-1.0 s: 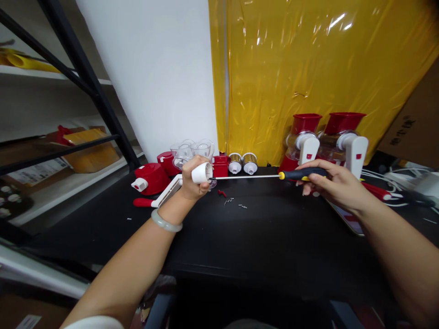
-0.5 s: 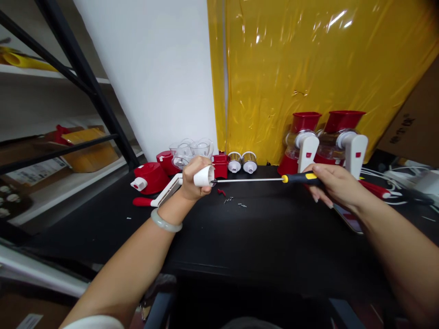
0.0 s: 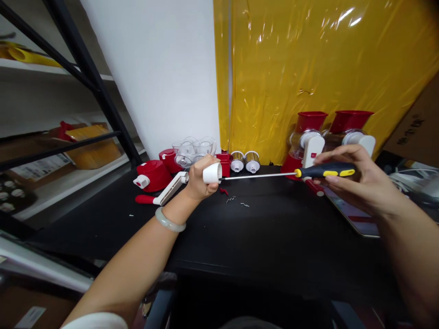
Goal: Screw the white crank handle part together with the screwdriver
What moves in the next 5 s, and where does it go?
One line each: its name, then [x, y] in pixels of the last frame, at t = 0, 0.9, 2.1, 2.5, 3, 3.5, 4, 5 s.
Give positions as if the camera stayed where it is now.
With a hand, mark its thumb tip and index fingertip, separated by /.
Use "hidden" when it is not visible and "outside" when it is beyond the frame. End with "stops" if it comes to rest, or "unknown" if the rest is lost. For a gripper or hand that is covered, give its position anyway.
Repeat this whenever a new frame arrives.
black and yellow screwdriver: [299, 173] [291, 175] [290, 166] [299, 167] [295, 168] [292, 168] [293, 169] [295, 170]
white crank handle with red grip: [207, 176] [208, 175] [214, 184] [222, 193] [222, 194] [219, 192] [219, 190] [219, 177]
right hand: [323, 178]/[332, 157] [312, 174]/[307, 167] [313, 171]/[314, 160] [322, 172]/[320, 157] [318, 174]/[316, 162] [313, 172]/[309, 161] [315, 170]/[308, 162] [317, 164]/[311, 168]

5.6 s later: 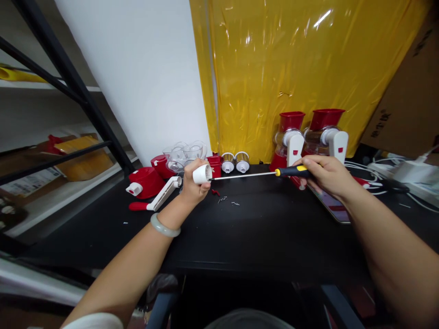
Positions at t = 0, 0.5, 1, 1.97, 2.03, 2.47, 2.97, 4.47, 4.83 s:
white crank handle with red grip: [209, 179] [209, 179] [207, 178] [198, 177] stops
right hand: [297, 158]/[294, 171] [299, 170]/[305, 154] [293, 166]/[292, 159] [295, 164]/[293, 170] [294, 164]/[291, 168] [293, 169]/[296, 160] [306, 155]/[294, 157] [301, 157]/[298, 171] [298, 162]/[294, 163]

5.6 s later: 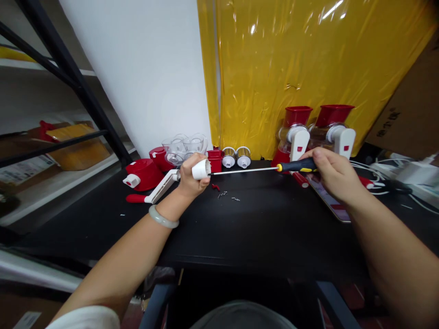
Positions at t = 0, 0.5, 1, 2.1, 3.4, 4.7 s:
black and yellow screwdriver: [279, 167] [283, 163] [280, 164] [279, 164] [268, 156] [263, 156]
white crank handle with red grip: [200, 170] [200, 168] [199, 168] [197, 167] hidden [197, 158]
right hand: [311, 149]/[300, 163] [312, 165]/[313, 148] [309, 158]/[307, 153] [305, 167]/[309, 156] [292, 139]/[287, 154] [288, 141]/[281, 153]

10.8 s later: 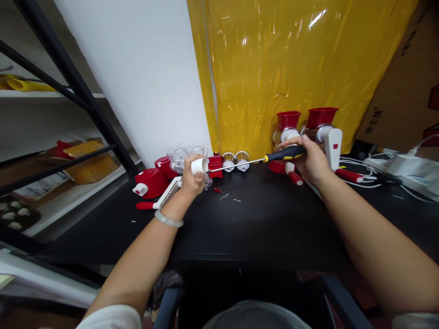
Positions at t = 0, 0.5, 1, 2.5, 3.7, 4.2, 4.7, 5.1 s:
black and yellow screwdriver: [265, 158] [264, 160] [264, 160] [268, 170] [276, 160] [278, 159] [276, 160] [274, 159]
white crank handle with red grip: hidden hidden [200, 167] [219, 178] [216, 173] stops
right hand: [294, 139]/[286, 148] [290, 139]/[285, 150] [279, 146]/[282, 150] [281, 151]/[284, 156] [298, 140]/[297, 148] [302, 140]/[301, 146] [300, 140]/[297, 149] [297, 139]/[296, 150]

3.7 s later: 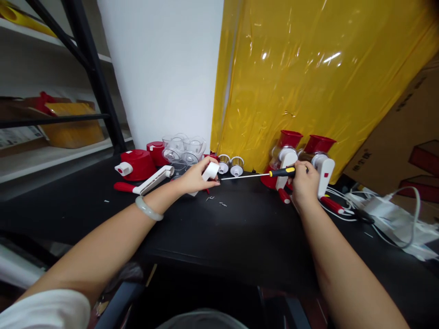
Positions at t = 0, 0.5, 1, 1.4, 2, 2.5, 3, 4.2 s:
black and yellow screwdriver: [270, 174] [272, 173] [270, 173] [269, 173] [268, 172] [278, 166] [283, 173] [277, 173]
white crank handle with red grip: [209, 172] [208, 170] [208, 171] [208, 170] [207, 169] [204, 164] [191, 167] [196, 173]
left hand: [219, 184]/[217, 168] [218, 181]/[217, 167] [217, 180]/[218, 168] [216, 177]/[217, 166] [215, 176]/[216, 164] [220, 180]/[209, 157] [193, 186]/[193, 157] [205, 192]/[202, 158]
right hand: [295, 160]/[293, 167] [298, 161]/[296, 167] [297, 160]/[292, 168] [295, 159]/[290, 169] [292, 160]/[289, 168] [309, 160]/[303, 166] [316, 163]/[310, 166] [313, 160]/[307, 167]

